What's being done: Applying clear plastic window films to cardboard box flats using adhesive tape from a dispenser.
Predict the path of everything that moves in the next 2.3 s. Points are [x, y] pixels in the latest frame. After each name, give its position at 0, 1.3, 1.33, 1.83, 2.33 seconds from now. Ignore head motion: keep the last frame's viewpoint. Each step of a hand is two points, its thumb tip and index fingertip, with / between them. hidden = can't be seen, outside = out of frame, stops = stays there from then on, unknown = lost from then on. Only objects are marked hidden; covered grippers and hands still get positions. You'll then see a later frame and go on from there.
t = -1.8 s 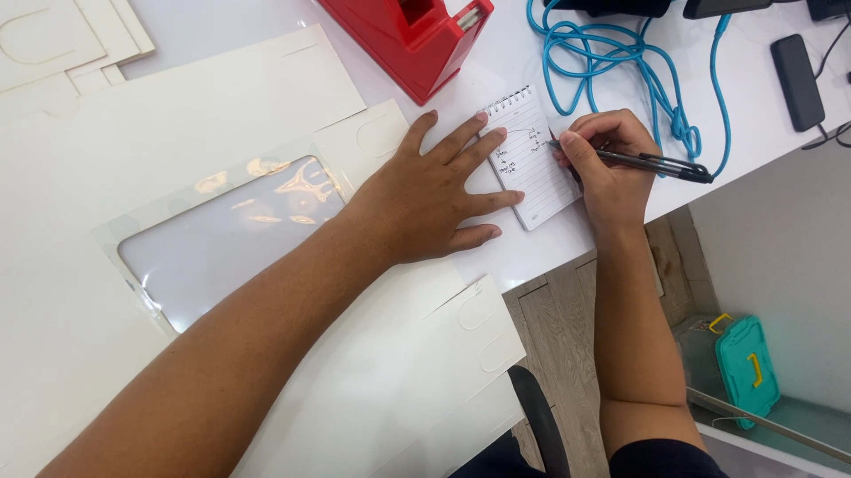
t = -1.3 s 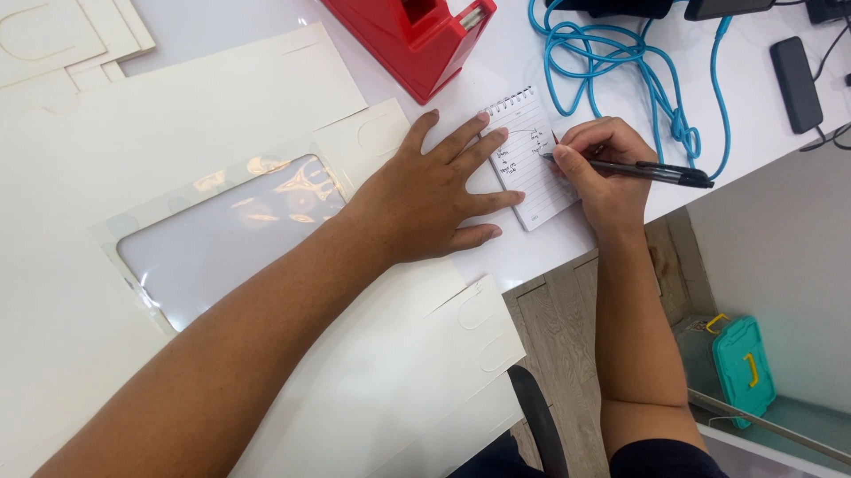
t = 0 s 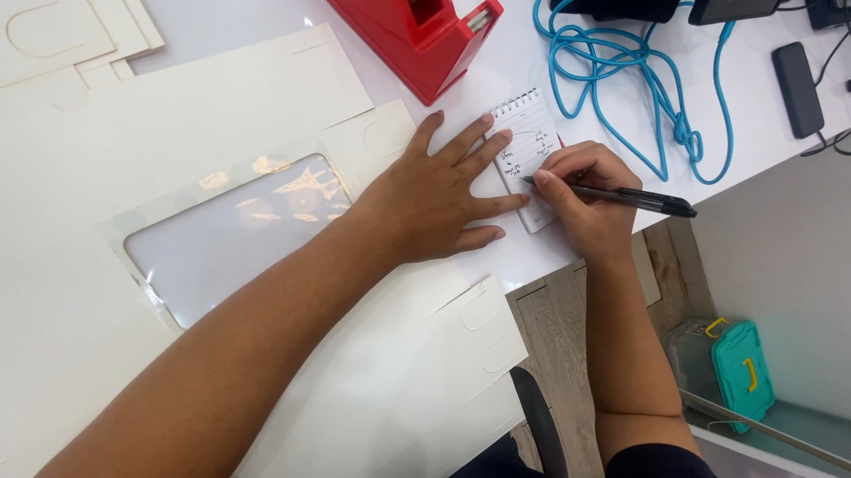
black pen: [614, 195] [636, 184] [637, 184] [628, 194] [547, 128]
left hand: [502, 235]/[529, 197] [502, 232]/[528, 197] [501, 232]/[528, 197] [504, 227]/[530, 200] [481, 228]/[501, 193]
right hand: [536, 171]/[550, 175] [567, 152]/[577, 156] [567, 152]/[577, 156] [584, 152]/[598, 140] [561, 147]/[570, 130]

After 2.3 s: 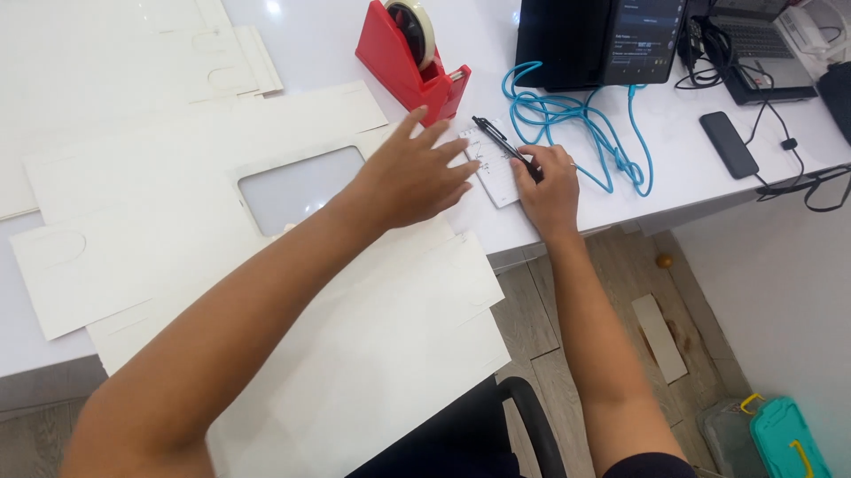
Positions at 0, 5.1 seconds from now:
black pen: [507, 147] [486, 155]
white cardboard box flat with clear window: [295, 279] [288, 303]
right hand: [517, 159]/[522, 149] [418, 429]/[372, 417]

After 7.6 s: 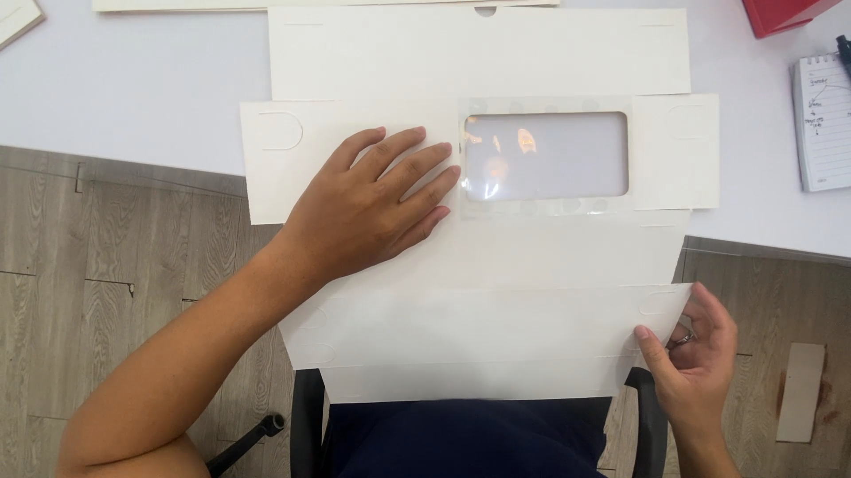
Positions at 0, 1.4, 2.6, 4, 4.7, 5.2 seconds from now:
white cardboard box flat with clear window: [476, 226] [473, 209] [470, 226] [478, 198] [474, 181] [475, 184]
left hand: [448, 204]/[451, 176] [516, 160]/[544, 90] [437, 207]/[462, 171] [397, 229]/[396, 159] [416, 231]/[416, 161] [411, 228]/[414, 160]
right hand: [642, 334]/[696, 287] [622, 298]/[677, 265] [606, 310]/[641, 277] outside outside outside

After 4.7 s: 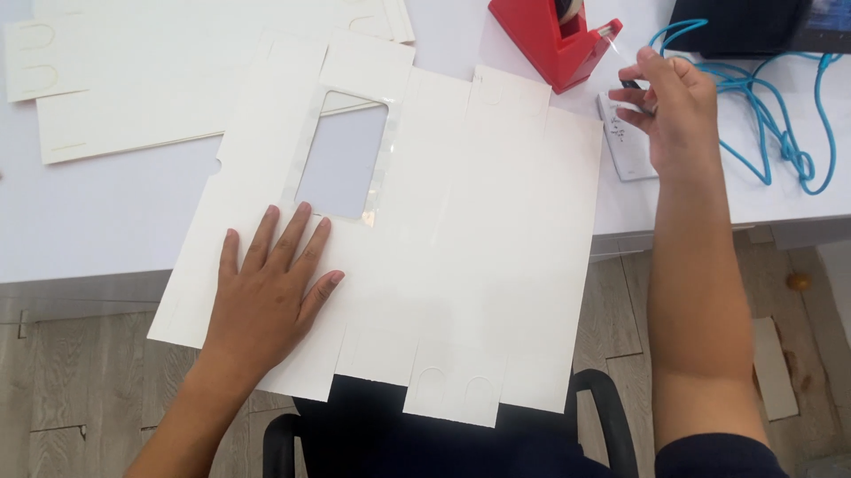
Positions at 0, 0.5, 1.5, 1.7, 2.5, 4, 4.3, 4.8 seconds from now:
white cardboard box flat with clear window: [396, 236] [398, 239] [426, 229] stops
strip of clear adhesive tape: [621, 49] [596, 68] [370, 321] [367, 335] [325, 255] [306, 212] [306, 214] [310, 222]
left hand: [336, 281]/[325, 226] [331, 280]/[324, 225] [356, 347]/[361, 331] [352, 349]/[352, 335] [271, 246]/[276, 251] [254, 210]/[246, 190] [256, 207]/[259, 189] [256, 214]/[280, 190]
right hand: [643, 50]/[640, 78] [601, 68]/[631, 79] [388, 327]/[438, 341] [384, 348]/[432, 353] [374, 260]/[378, 236] [348, 217]/[363, 204] [345, 218]/[346, 208] [352, 225]/[319, 208]

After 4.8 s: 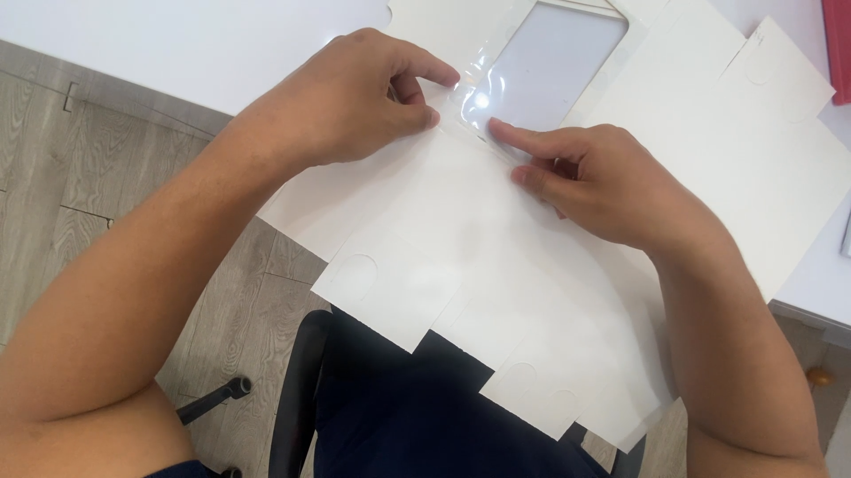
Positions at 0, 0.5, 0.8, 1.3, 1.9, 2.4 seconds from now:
left hand: [423, 111]/[453, 87] [430, 111]/[441, 86] [423, 109]/[439, 86] [422, 108]/[439, 85] [417, 107]/[441, 83] [432, 111]/[412, 51]
right hand: [524, 173]/[486, 130] [524, 167]/[537, 162] [521, 166]/[531, 175] [512, 167]/[537, 156] [517, 165]/[537, 157] [530, 182]/[570, 167]

